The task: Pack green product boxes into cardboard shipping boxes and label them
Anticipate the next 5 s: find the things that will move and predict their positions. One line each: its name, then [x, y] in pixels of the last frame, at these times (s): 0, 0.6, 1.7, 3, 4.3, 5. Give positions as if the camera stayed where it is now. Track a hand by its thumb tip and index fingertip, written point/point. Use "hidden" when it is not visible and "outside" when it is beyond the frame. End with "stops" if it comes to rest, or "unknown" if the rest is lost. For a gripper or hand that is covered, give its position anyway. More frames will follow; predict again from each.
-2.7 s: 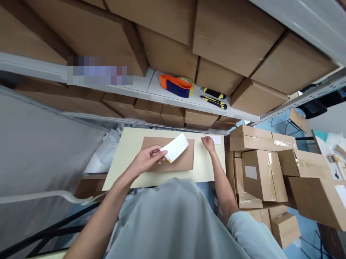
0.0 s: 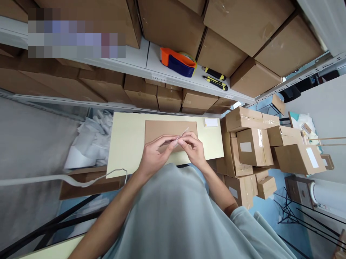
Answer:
white shipping label with yellow corner: [181, 136] [172, 138] outside [36, 126] [180, 139] [173, 137]
left hand: [176, 142]/[178, 140] [169, 144]/[172, 143] outside [82, 151]/[99, 147] [173, 142]/[170, 140] [165, 138]/[166, 140]
right hand: [178, 141]/[175, 144] [171, 143]/[169, 145] [54, 115]/[70, 118] [78, 118]/[111, 125] [188, 139]/[187, 140] [180, 135]/[180, 137]

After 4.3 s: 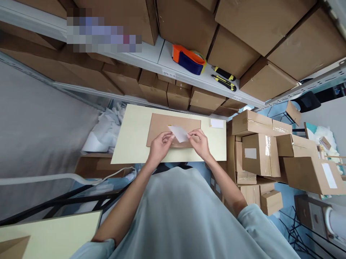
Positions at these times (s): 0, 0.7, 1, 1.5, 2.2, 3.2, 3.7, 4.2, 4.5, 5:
white shipping label with yellow corner: [179, 134] [175, 132] [176, 131] [176, 131] [174, 132] [173, 128] stops
orange and blue tape dispenser: [189, 60] [189, 60] [189, 60] [189, 60] [189, 60] [189, 60] [189, 60] [187, 59] [186, 71] [184, 132]
left hand: [173, 136]/[172, 135] [168, 132]/[169, 135] [169, 131]/[170, 133] [170, 131]/[168, 133] [170, 133]/[171, 122] [151, 133]/[148, 125] [172, 85]/[169, 74] [173, 89]/[174, 80] [170, 101]/[171, 92] [173, 141]/[176, 136]
right hand: [188, 135]/[188, 137] [182, 131]/[182, 134] [183, 131]/[182, 133] [182, 131]/[182, 133] [177, 134]/[179, 123] [194, 138]/[196, 131] [197, 84]/[199, 76] [191, 69]/[193, 59] [186, 84]/[190, 81] [175, 139]/[176, 132]

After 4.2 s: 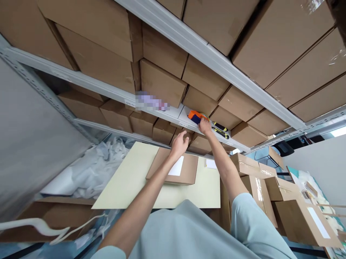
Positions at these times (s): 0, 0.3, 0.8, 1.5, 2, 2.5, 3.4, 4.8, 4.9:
flat brown cardboard shipping box: [174, 166] [174, 166] [174, 166] [174, 166] [174, 166] [174, 166] [174, 166] [180, 161] [182, 163]
white shipping label with yellow corner: [176, 166] [176, 166] [176, 166] [176, 166] [176, 166] [176, 166] [176, 166] [182, 161] [184, 162]
orange and blue tape dispenser: [197, 118] [198, 126] [192, 171] [190, 181] [189, 192] [195, 208] [208, 179] [190, 195] [188, 197]
left hand: [187, 137]/[188, 131] [186, 146]/[186, 140] [183, 178]/[185, 174] [183, 179]/[186, 175] [178, 190]/[181, 191] [185, 206]/[185, 209] [183, 191]/[183, 191] [182, 180]/[170, 174] [180, 181]/[169, 173]
right hand: [199, 124]/[201, 118] [197, 134]/[199, 132] [186, 177]/[184, 171] [186, 192]/[187, 183] [186, 206]/[187, 202] [193, 224]/[197, 218] [210, 185]/[210, 181] unknown

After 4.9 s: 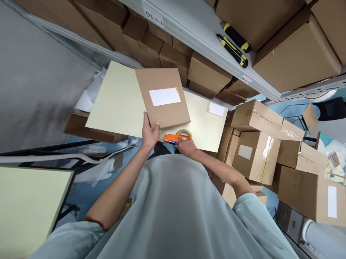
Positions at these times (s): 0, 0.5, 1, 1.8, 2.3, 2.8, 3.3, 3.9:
flat brown cardboard shipping box: [163, 97] [163, 97] [162, 98] [146, 101] [148, 101] [149, 107] [140, 104] [144, 93]
white shipping label with yellow corner: [165, 96] [164, 97] [163, 98] [150, 99] [152, 100] [154, 107] [144, 105] [147, 96]
orange and blue tape dispenser: [177, 137] [183, 136] [215, 141] [177, 128] [178, 138] [206, 130] [189, 127] [175, 131]
left hand: [162, 121]/[148, 108] [194, 123]/[195, 115] [191, 128]/[193, 121] [185, 111]/[188, 99] [189, 110]/[193, 106] [186, 122]/[191, 119] [181, 112]/[180, 98] [179, 116]/[185, 111]
right hand: [177, 145]/[181, 139] [179, 144]/[183, 140] [212, 146]/[216, 144] [176, 135]/[178, 132] [177, 145]/[181, 141] [205, 136]/[208, 133] [187, 134]/[191, 130] [176, 137]/[175, 134]

